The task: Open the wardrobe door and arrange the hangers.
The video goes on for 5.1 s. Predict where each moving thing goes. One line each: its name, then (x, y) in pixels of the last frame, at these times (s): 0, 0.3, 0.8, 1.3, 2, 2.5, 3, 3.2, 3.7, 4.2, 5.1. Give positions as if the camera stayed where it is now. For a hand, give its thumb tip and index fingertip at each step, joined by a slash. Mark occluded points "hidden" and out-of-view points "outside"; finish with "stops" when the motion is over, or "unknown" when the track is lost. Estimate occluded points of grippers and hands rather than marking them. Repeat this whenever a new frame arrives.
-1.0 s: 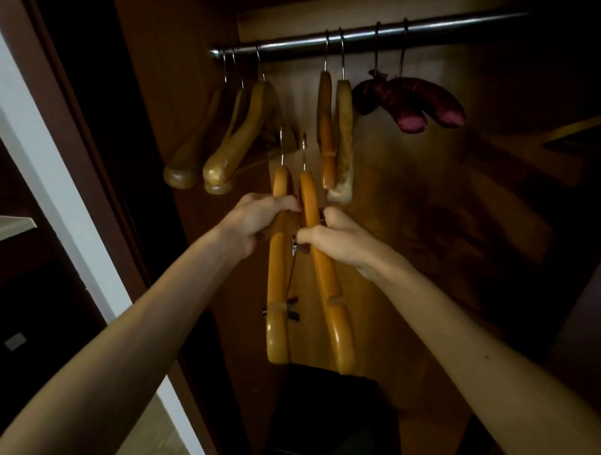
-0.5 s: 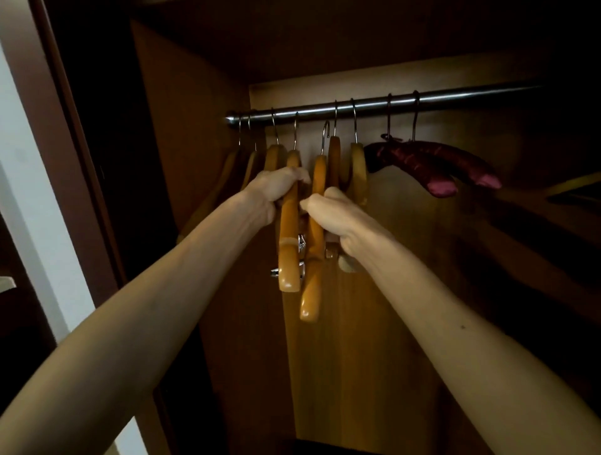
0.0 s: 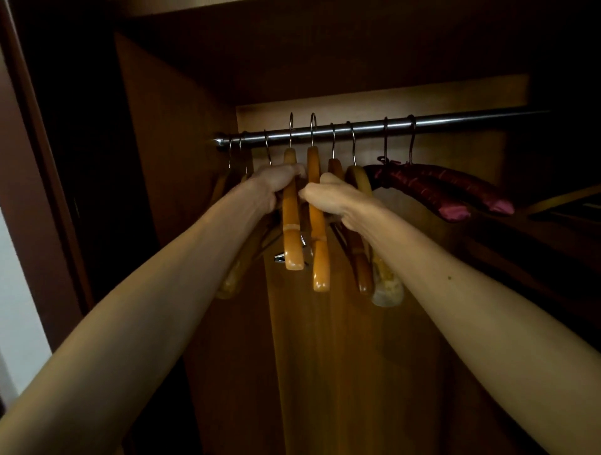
wooden hanger with metal clips: (291, 206) (298, 203) (292, 226) (307, 247) (307, 247) (307, 247) (307, 247) (307, 247) (307, 247) (307, 247) hidden
orange wooden hanger: (317, 216) (322, 209) (317, 222) (323, 243) (323, 243) (323, 243) (323, 243) (323, 243) (323, 243) (323, 243) hidden
dark red sliding wardrobe door: hidden hidden hidden hidden hidden outside outside outside (564, 449) outside outside
left hand: (307, 179)/(304, 179) (310, 171)/(306, 179) (299, 191)/(285, 179) (303, 239)/(288, 243) outside/(523, 443) outside outside outside outside outside outside
right hand: (303, 191)/(305, 193) (303, 189)/(302, 189) (303, 212)/(312, 220) (312, 299)/(320, 279) outside outside outside outside outside outside outside

